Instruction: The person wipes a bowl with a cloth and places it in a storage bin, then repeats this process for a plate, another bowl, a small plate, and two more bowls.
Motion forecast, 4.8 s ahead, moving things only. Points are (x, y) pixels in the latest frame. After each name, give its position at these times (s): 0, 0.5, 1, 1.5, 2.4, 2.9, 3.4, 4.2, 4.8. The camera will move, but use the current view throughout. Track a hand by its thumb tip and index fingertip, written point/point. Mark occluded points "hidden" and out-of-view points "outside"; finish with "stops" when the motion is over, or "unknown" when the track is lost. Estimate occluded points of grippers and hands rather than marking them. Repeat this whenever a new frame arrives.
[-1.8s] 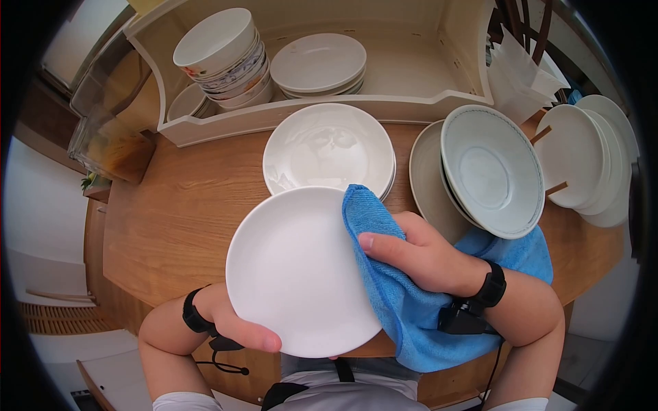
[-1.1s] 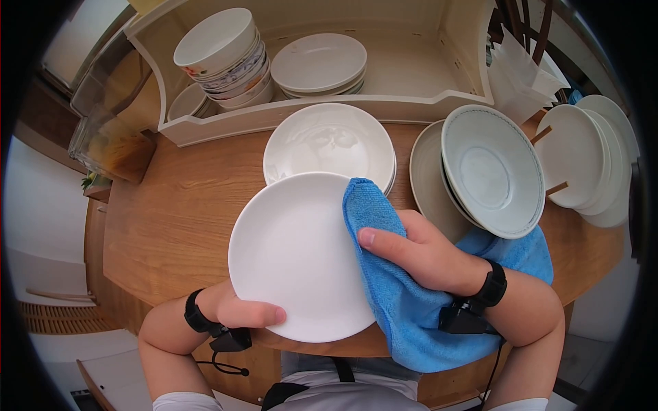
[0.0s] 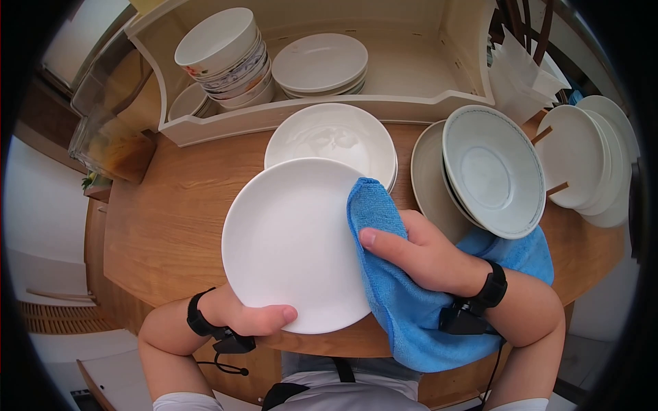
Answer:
flat white plate: (305, 245) (305, 244) (304, 243) (304, 243) (307, 261) (323, 307) (311, 265) stops
blue cloth: (416, 301) (418, 301) (417, 302) (418, 303) (419, 304) (406, 321) (414, 309) stops
left hand: (290, 318)/(317, 254) (288, 306)/(319, 259) (289, 305)/(318, 239) (290, 304)/(316, 236) (206, 243)/(281, 231) (303, 310)/(327, 279) (271, 272)/(291, 220) unknown
right hand: (363, 235)/(344, 242) (363, 234)/(344, 241) (363, 236)/(343, 241) (362, 237)/(343, 244) (365, 235)/(340, 245) (353, 277)/(336, 272) (361, 248)/(340, 256) stops

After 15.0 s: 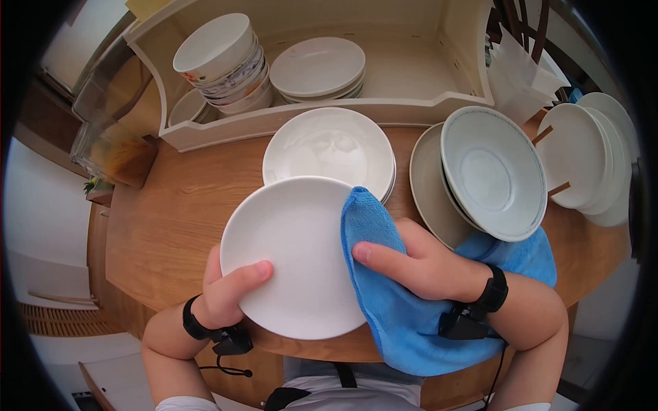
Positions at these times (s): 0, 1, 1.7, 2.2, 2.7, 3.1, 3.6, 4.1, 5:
flat white plate: (301, 258) (310, 285) (308, 270) (320, 292) (319, 278) (330, 319) (309, 265) (321, 313) (313, 271)
blue cloth: (414, 312) (417, 315) (413, 314) (410, 318) (412, 313) (402, 328) (412, 312) (402, 325) (412, 315)
left hand: (268, 268)/(284, 227) (250, 270)/(285, 237) (268, 266)/(295, 232) (303, 332)/(331, 282) (300, 312)/(318, 254) (305, 323)/(329, 297) (278, 270)/(296, 226) (296, 307)/(327, 276) (288, 295)/(309, 247)
right hand: (357, 251)/(337, 256) (358, 252)/(339, 267) (359, 255)/(335, 260) (358, 260)/(339, 265) (362, 248)/(341, 257) (350, 303)/(350, 297) (358, 248)/(335, 252) (348, 290)/(344, 286) (354, 253)/(340, 260)

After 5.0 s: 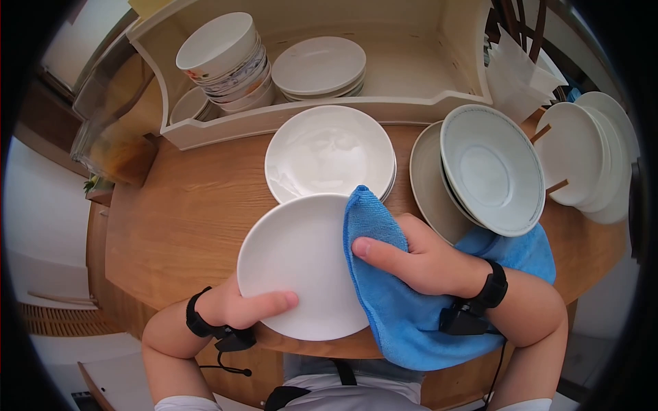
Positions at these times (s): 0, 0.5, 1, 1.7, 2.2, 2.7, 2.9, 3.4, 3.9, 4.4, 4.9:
flat white plate: (316, 266) (319, 269) (316, 267) (315, 265) (315, 265) (309, 261) (303, 255) (263, 213) (318, 271) (328, 279) (320, 265)
blue cloth: (414, 308) (414, 308) (414, 309) (413, 308) (413, 308) (415, 308) (422, 310) (420, 321) (423, 329) stops
left hand: (290, 290)/(311, 243) (299, 306)/(324, 245) (296, 294)/(316, 239) unknown

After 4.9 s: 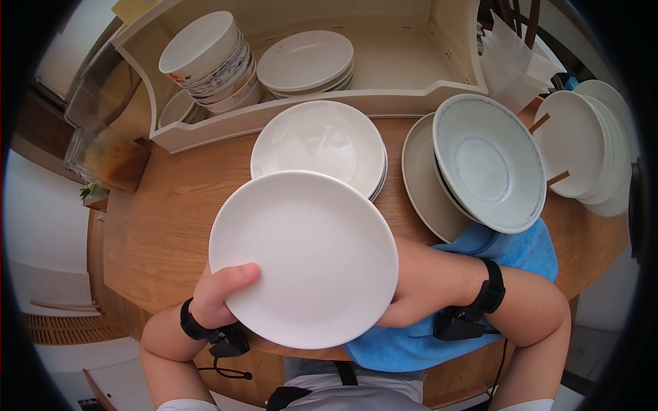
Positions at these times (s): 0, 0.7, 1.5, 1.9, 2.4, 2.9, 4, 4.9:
flat white plate: (306, 268) (294, 247) (299, 254) (302, 273) (387, 66) (323, 41) (314, 56) (311, 55)
blue cloth: (419, 335) (416, 320) (416, 320) (416, 320) (423, 322) (413, 325) (383, 337) (383, 337)
glossy white shallow bowl: (319, 147) (319, 147) (319, 147) (319, 147) (319, 147) (319, 147) (282, 168) (292, 169)
right hand: (355, 306)/(328, 289) (370, 275)/(327, 216) (362, 236)/(340, 187) (367, 233)/(352, 217) (442, 2)/(430, 19) (352, 11)/(357, 22) (341, 33)/(355, 41) (331, 40)/(343, 54)

